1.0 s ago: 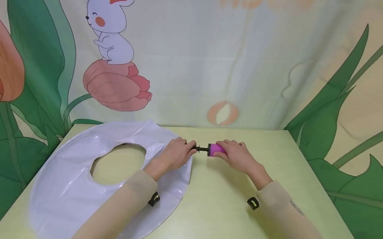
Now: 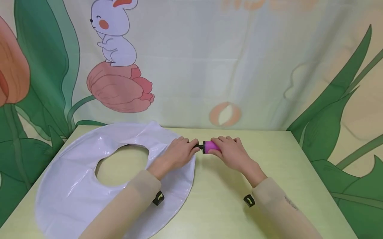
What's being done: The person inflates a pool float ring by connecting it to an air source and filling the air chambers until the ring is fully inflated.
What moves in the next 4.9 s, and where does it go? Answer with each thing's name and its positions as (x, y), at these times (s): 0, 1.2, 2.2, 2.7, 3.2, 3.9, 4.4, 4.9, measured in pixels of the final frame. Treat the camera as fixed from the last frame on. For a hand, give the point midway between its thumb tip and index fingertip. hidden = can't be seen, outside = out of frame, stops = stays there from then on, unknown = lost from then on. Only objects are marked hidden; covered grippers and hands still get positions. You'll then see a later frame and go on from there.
white inflatable pool ring: (89, 183) (80, 184) (78, 183) (84, 183) (87, 184) (80, 183) (81, 182) (86, 184)
pink and black hand pump: (209, 147) (223, 152) (225, 150) (215, 151) (212, 150) (222, 150) (220, 148) (211, 147)
right hand: (203, 144) (216, 148) (216, 148) (209, 148) (207, 148) (215, 147) (215, 146) (205, 143)

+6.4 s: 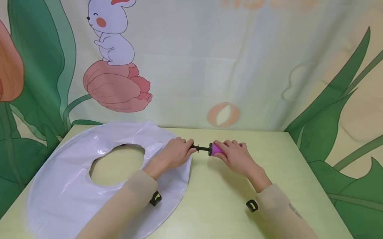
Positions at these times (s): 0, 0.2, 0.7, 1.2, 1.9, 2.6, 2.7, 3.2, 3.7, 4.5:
pink and black hand pump: (215, 149) (208, 147) (217, 146) (217, 149) (217, 150) (215, 150) (224, 149) (210, 149) (213, 147) (208, 148)
right hand: (209, 144) (201, 143) (210, 142) (209, 144) (209, 146) (208, 145) (213, 145) (204, 145) (206, 144) (201, 144)

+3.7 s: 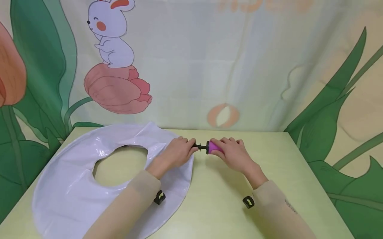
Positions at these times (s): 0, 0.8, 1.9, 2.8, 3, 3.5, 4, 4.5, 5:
white inflatable pool ring: (87, 185) (87, 185) (78, 184) (83, 185) (86, 185) (85, 184) (76, 183) (87, 184) (87, 184)
pink and black hand pump: (212, 147) (208, 148) (224, 150) (215, 152) (207, 150) (215, 150) (225, 149) (209, 149) (215, 149)
right hand: (205, 144) (201, 144) (214, 146) (208, 147) (200, 146) (208, 145) (215, 145) (203, 145) (208, 145)

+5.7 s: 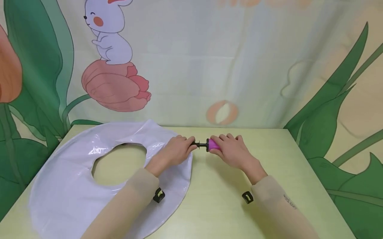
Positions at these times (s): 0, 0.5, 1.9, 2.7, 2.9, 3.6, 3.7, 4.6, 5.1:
white inflatable pool ring: (85, 183) (75, 183) (75, 182) (82, 183) (84, 184) (86, 183) (84, 183) (75, 183) (83, 182)
pink and black hand pump: (212, 145) (226, 147) (222, 150) (213, 149) (208, 149) (208, 148) (210, 147) (223, 148) (212, 149)
right hand: (205, 141) (214, 144) (211, 146) (205, 144) (201, 145) (200, 144) (203, 144) (211, 144) (205, 146)

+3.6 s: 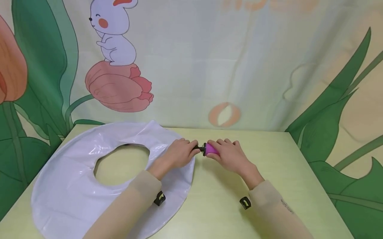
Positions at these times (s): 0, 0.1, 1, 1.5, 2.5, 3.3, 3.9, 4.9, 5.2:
white inflatable pool ring: (87, 183) (86, 183) (77, 182) (85, 182) (83, 184) (87, 183) (86, 184) (89, 184) (77, 183)
pink and black hand pump: (209, 149) (211, 149) (224, 150) (214, 150) (220, 150) (209, 151) (213, 149) (211, 150) (227, 151)
left hand: (192, 147) (191, 146) (184, 146) (189, 147) (189, 146) (192, 148) (192, 147) (192, 148) (184, 147)
right hand: (202, 146) (204, 145) (213, 146) (206, 148) (212, 145) (203, 147) (205, 146) (204, 147) (217, 147)

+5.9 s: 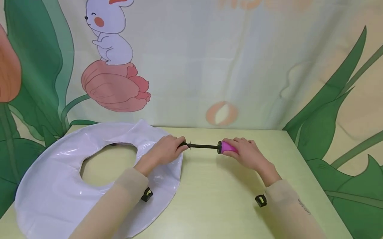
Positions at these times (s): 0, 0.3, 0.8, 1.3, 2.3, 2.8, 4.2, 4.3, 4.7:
white inflatable pool ring: (74, 183) (78, 183) (78, 183) (85, 184) (79, 182) (86, 183) (83, 183) (85, 183) (81, 183)
pink and black hand pump: (224, 147) (217, 149) (221, 148) (208, 149) (218, 148) (208, 145) (216, 150) (209, 148) (222, 149)
left hand: (182, 144) (186, 145) (185, 146) (191, 147) (186, 145) (190, 143) (188, 145) (191, 146) (186, 146)
right hand: (214, 144) (209, 145) (211, 145) (200, 145) (209, 144) (201, 141) (208, 144) (202, 144) (212, 145)

